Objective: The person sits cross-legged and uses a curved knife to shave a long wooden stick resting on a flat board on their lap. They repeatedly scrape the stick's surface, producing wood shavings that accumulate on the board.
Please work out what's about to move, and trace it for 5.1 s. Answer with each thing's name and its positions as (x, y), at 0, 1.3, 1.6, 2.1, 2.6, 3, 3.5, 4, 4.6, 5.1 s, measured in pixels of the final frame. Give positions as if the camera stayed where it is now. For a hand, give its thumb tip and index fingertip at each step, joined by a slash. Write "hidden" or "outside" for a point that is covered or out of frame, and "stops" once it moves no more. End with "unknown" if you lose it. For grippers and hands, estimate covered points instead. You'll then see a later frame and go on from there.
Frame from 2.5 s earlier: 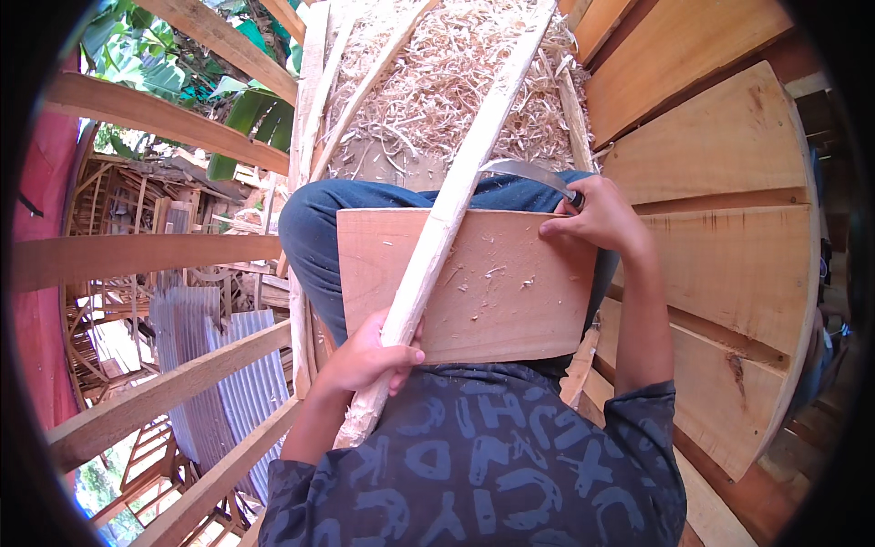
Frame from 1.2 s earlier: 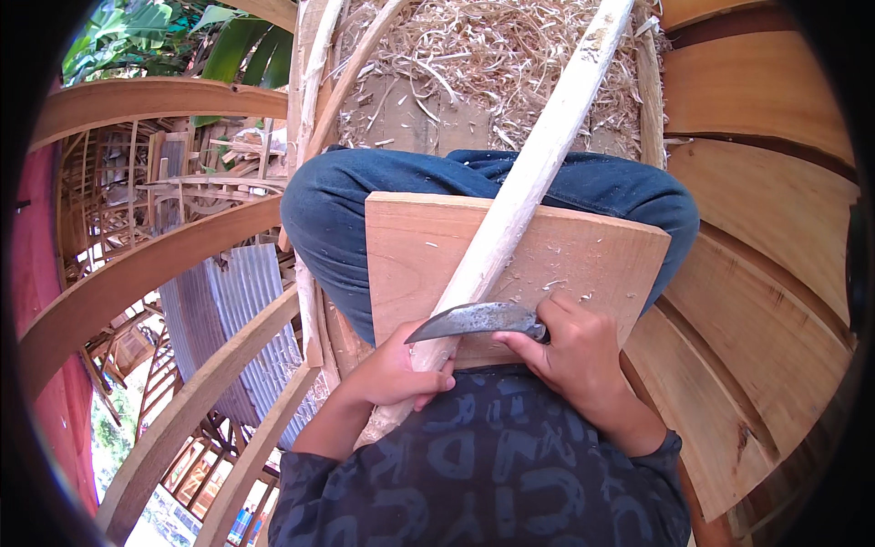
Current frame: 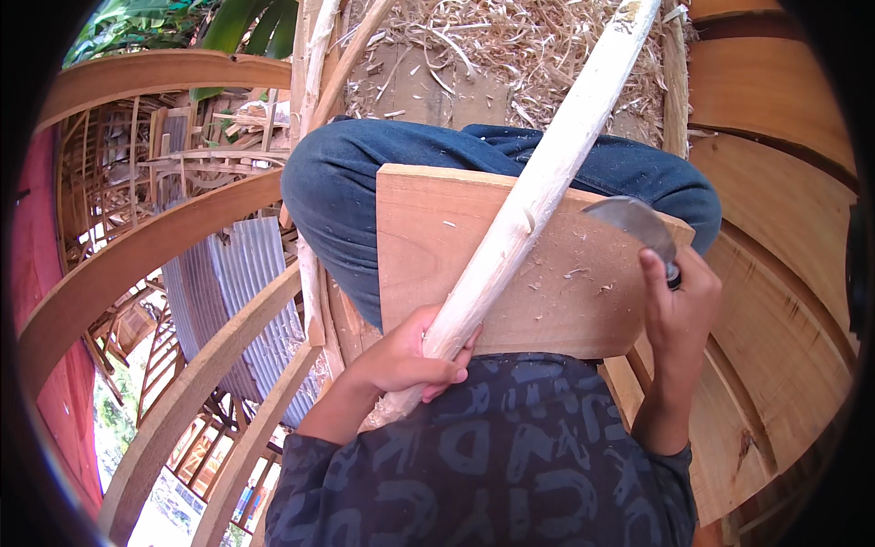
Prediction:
curved knife: (645, 230) (652, 232) (528, 298) (648, 235) (558, 256) (671, 218) (697, 184) (606, 212) (549, 253) (523, 263)
left hand: (464, 380)/(470, 346) (478, 368)/(473, 329) (474, 368)/(472, 311) (477, 364)/(471, 312) (478, 359)/(470, 299) (471, 362)/(462, 305) (470, 360)/(458, 313) (469, 359)/(455, 315) (470, 361)/(456, 306) (469, 366)/(466, 305)
right hand: (624, 257)/(657, 275) (629, 254)/(657, 275) (528, 314)/(585, 306) (630, 255)/(656, 270) (560, 271)/(616, 271) (651, 245)/(672, 268) (680, 205)/(688, 238) (600, 241)/(635, 253) (557, 274)/(607, 279) (547, 277)/(598, 283)

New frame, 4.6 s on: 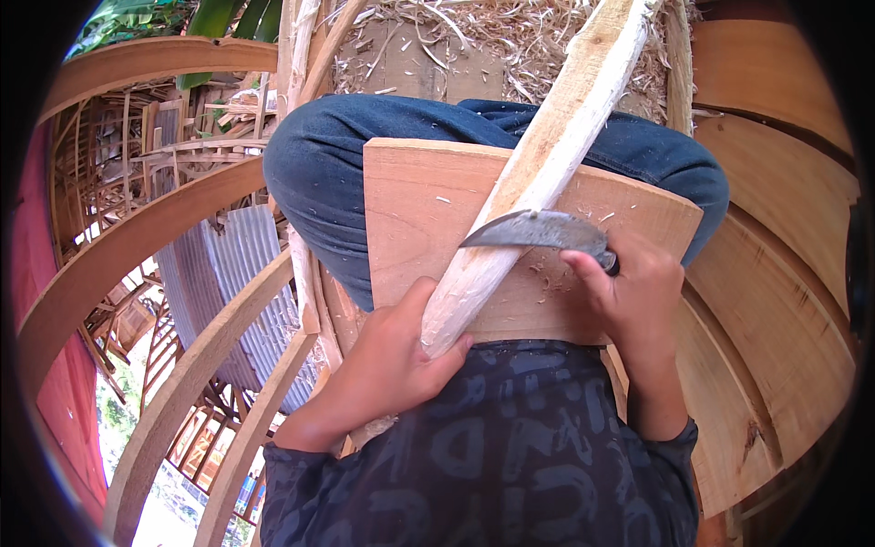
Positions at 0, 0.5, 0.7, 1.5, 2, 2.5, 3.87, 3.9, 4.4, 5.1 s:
long pale wooden stick: (528, 189) (523, 187) (528, 184) (532, 178) stops
curved knife: (551, 231) (524, 242) (551, 220) (631, 182) (523, 251) (532, 247) (575, 181) (574, 181) (588, 169) (585, 154)
left hand: (468, 348)/(453, 288) (467, 353)/(463, 287) (470, 352)/(467, 284) (475, 352)/(479, 289) (472, 349)/(464, 297) (468, 347)/(464, 291) (467, 347)/(467, 284) (468, 347)/(467, 284) (468, 350)/(467, 290) (466, 350)/(467, 292)
right hand: (560, 253)/(613, 259) (550, 256)/(604, 264) (554, 243)/(615, 251) (627, 204)/(661, 227) (523, 280)/(587, 286) (535, 274)/(601, 271) (580, 206)/(628, 219) (579, 208)/(626, 223) (593, 194)/(641, 214) (578, 194)/(626, 218)

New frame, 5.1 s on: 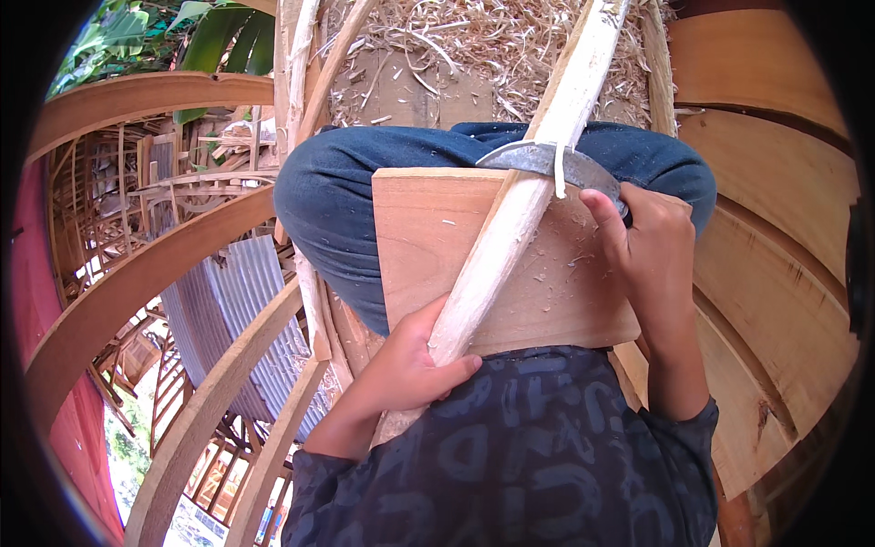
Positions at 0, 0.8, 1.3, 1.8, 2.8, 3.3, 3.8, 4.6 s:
long pale wooden stick: (526, 194) (518, 193) (506, 193) (500, 194) (489, 193) (504, 189) (516, 169) (501, 185)
curved knife: (571, 167) (561, 168) (545, 164) (500, 247) (464, 332) (487, 281) (468, 335) (494, 304)
left hand: (477, 363)/(473, 308) (471, 363)/(468, 306) (461, 370)/(453, 332) (408, 398)/(404, 370) (424, 398)/(419, 382) (434, 389)/(428, 381) (438, 382)/(432, 378) (448, 400)/(433, 398)
right hand: (569, 206)/(616, 222) (566, 203)/(617, 227) (564, 199)/(615, 216) (537, 314)/(532, 288) (511, 353)/(516, 336) (523, 341)/(526, 330) (520, 356)/(519, 345) (519, 326)/(556, 315)

